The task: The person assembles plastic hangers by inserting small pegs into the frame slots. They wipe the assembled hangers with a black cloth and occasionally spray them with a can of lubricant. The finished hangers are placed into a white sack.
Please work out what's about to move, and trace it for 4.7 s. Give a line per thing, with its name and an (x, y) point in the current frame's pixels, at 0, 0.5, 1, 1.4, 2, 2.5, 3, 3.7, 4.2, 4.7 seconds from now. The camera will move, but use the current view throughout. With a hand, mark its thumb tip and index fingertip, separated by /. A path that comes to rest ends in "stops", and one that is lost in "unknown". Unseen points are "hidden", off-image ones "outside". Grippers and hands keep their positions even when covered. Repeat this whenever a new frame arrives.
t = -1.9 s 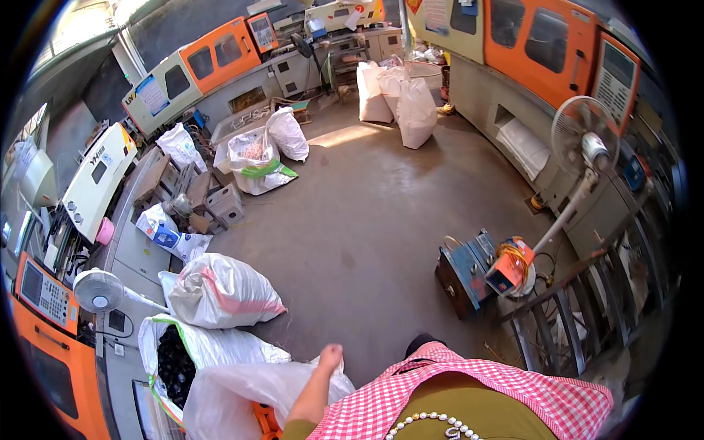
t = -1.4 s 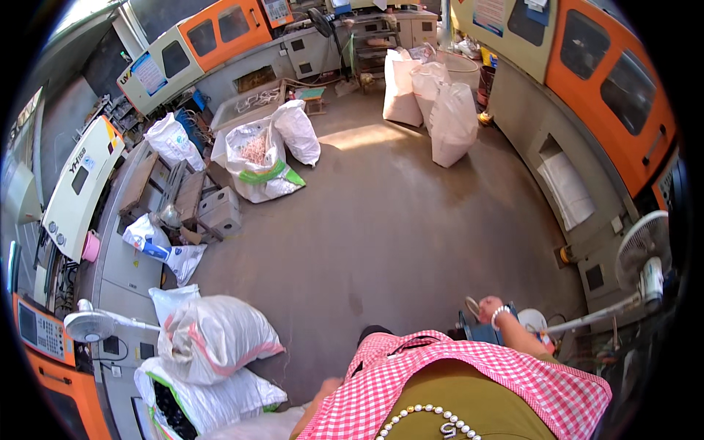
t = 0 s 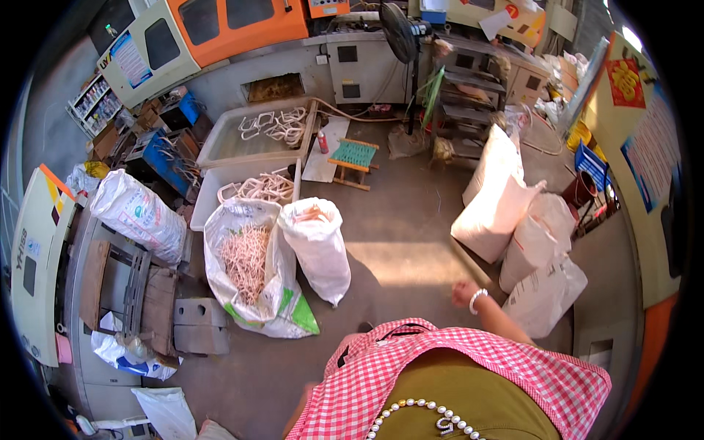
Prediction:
white sack of stacked pink hangers: (317, 246) (309, 233) (311, 248) (299, 220) (310, 231) stops
bunch of pink plastic hanger frames: hidden hidden hidden hidden hidden hidden (282, 193) (279, 175) (275, 174) (272, 175)
left hand: (325, 380)/(324, 383) (322, 230)/(325, 233) (327, 240)/(328, 246) (288, 182)/(293, 184) (295, 165)/(302, 164) (282, 194)/(281, 199) (283, 190)/(282, 197) (262, 180)/(268, 180) (263, 178)/(264, 178) (262, 167)/(262, 169)
right hand: (452, 286)/(452, 290) (461, 236)/(463, 238) (397, 137)/(399, 138) (374, 131)/(376, 132) (298, 136)/(300, 137) (307, 162)/(308, 162) (275, 165)/(272, 166) (266, 154)/(266, 155) (263, 154)/(268, 153) (277, 169)/(285, 168)

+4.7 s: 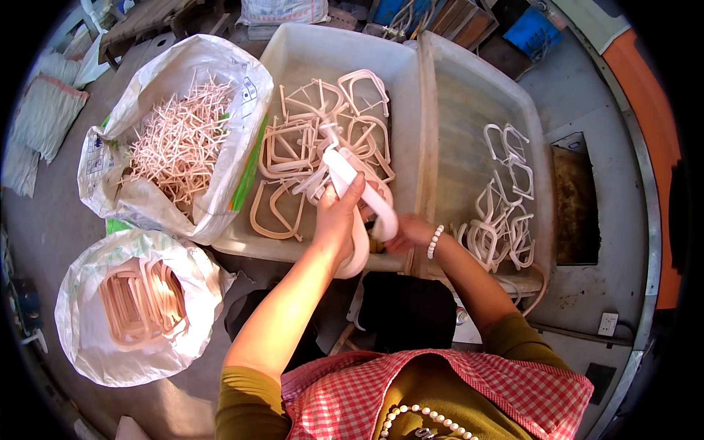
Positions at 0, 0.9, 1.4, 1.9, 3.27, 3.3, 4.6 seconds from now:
bunch of pink plastic hanger frames: (352, 203) (339, 205) (326, 201) (311, 195) (324, 203) (322, 207) (312, 247)
left hand: (361, 177)/(361, 173) (358, 188)/(353, 200) (340, 178)/(343, 191) (374, 217)/(360, 209) (374, 214)/(361, 206) (373, 215)/(360, 208) (287, 248)/(302, 255)
right hand: (383, 215)/(385, 236) (394, 154)/(380, 156) (362, 156)/(358, 137) (399, 204)/(410, 222) (367, 151)/(368, 164) (364, 156)/(367, 168) (323, 208)/(319, 198)

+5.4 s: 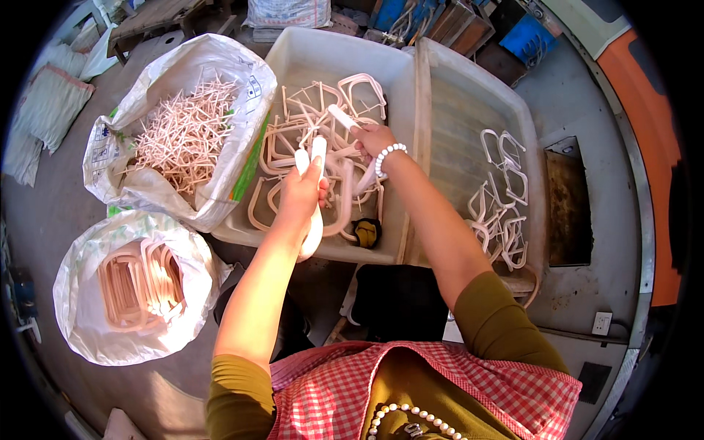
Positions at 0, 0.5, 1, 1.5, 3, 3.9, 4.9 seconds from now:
bunch of pink plastic hanger frames: (316, 192) (339, 207) (322, 178) (319, 189) (280, 180) (323, 193) (313, 217)
black and yellow cloth: (366, 232) (366, 232) (366, 232) (366, 232) (366, 232) (356, 237) (319, 157)
left hand: (319, 159)/(321, 171) (347, 178)/(346, 192) (337, 159)/(335, 153) (337, 175)/(340, 173) (306, 162)/(301, 155) (338, 177)/(338, 181) (334, 185)/(339, 181)
right hand: (352, 130)/(354, 135) (397, 108)/(402, 105) (343, 183)/(344, 171) (329, 155)/(315, 134) (468, 0)/outside (355, 238)/(355, 236) (317, 168)/(328, 159)

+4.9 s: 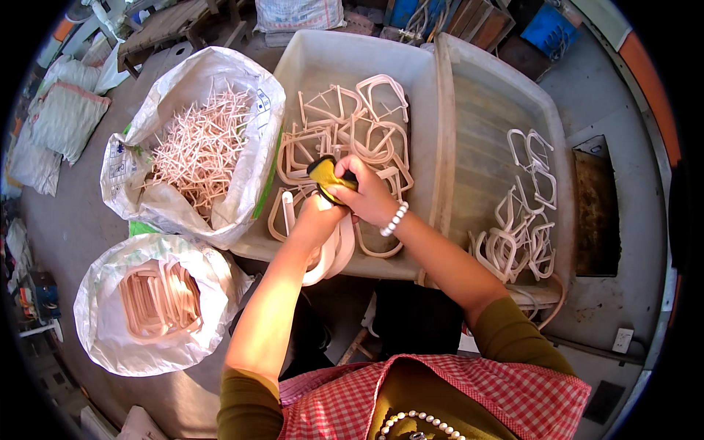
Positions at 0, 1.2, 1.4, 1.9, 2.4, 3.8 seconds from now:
bunch of pink plastic hanger frames: (328, 236) (336, 209) (344, 212) (323, 174) (316, 198) (300, 215)
black and yellow cloth: (329, 178) (431, 176) (446, 217) stops
left hand: (350, 202)/(355, 197) (356, 208)/(358, 197) (367, 212)/(368, 200) (361, 227)/(374, 212) (361, 233)/(378, 221) (296, 185)/(288, 171)
right hand: (331, 186)/(342, 175) (440, 174)/(438, 178) (458, 209)/(461, 213) (456, 210)/(466, 207) (455, 204)/(465, 199) (361, 223)/(367, 223)

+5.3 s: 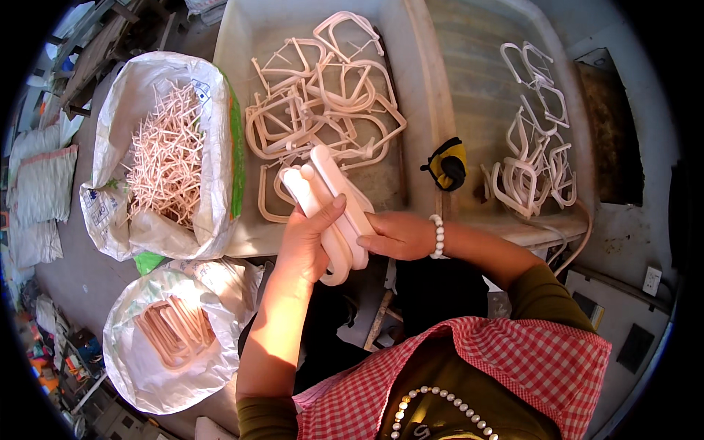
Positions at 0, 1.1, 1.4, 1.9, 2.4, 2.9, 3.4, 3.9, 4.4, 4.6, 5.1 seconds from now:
bunch of pink plastic hanger frames: (329, 211) (287, 211) (297, 207) (314, 191) (305, 185) (278, 192) (293, 209) (276, 203) (283, 204) (288, 209) (305, 227)
joined pair of pink hanger frames: hidden (393, 77) (397, 52) (364, 112) (326, 122) (295, 148) (299, 139) (361, 87) (355, 146) (337, 172) (298, 192)
left hand: (339, 197)/(333, 183) (291, 209)/(289, 189) (297, 190)/(299, 178) (326, 181)/(318, 154) (309, 180)/(308, 149) (244, 169)/(268, 145) (276, 169)/(282, 147) (245, 166)/(258, 156) (261, 162)/(271, 147) (266, 166)/(278, 151) (248, 176)/(273, 146)
right hand: (362, 242)/(356, 234) (375, 117)/(378, 109) (372, 73)/(373, 65) (311, 146)/(291, 148) (315, 119)/(298, 137) (328, 214)/(310, 166) (329, 179)/(326, 155) (409, 80)/(400, 62) (368, 145)/(358, 124) (348, 190)/(336, 164) (363, 232)/(334, 203)

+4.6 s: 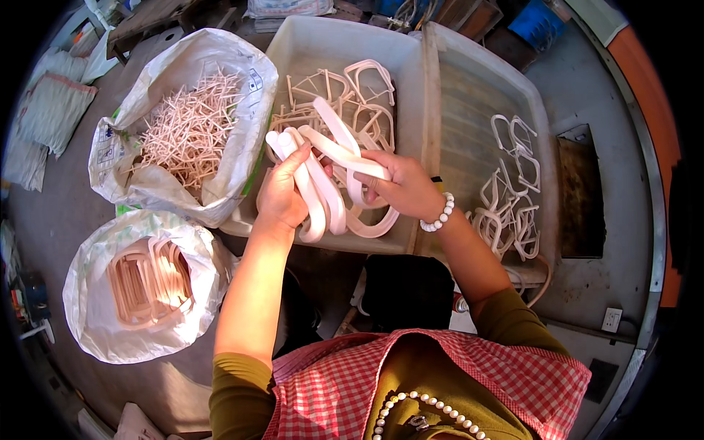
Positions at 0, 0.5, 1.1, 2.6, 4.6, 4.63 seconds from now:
bunch of pink plastic hanger frames: (308, 185) (322, 197) (331, 199) (300, 163) (312, 186) (309, 186)
joined pair of pink hanger frames: (354, 165) (332, 163) (345, 162) (456, 127) hidden hidden
left hand: (305, 146)/(313, 141) (296, 144)/(317, 133) (316, 155)/(336, 131) (275, 119)/(279, 111) (330, 176)/(329, 150) (329, 176)/(328, 152)
right hand: (360, 178)/(354, 161) (370, 201)/(354, 177) (391, 192)/(381, 179) (491, 146)/(479, 133) (344, 129)/(343, 120) (349, 133)/(347, 124)

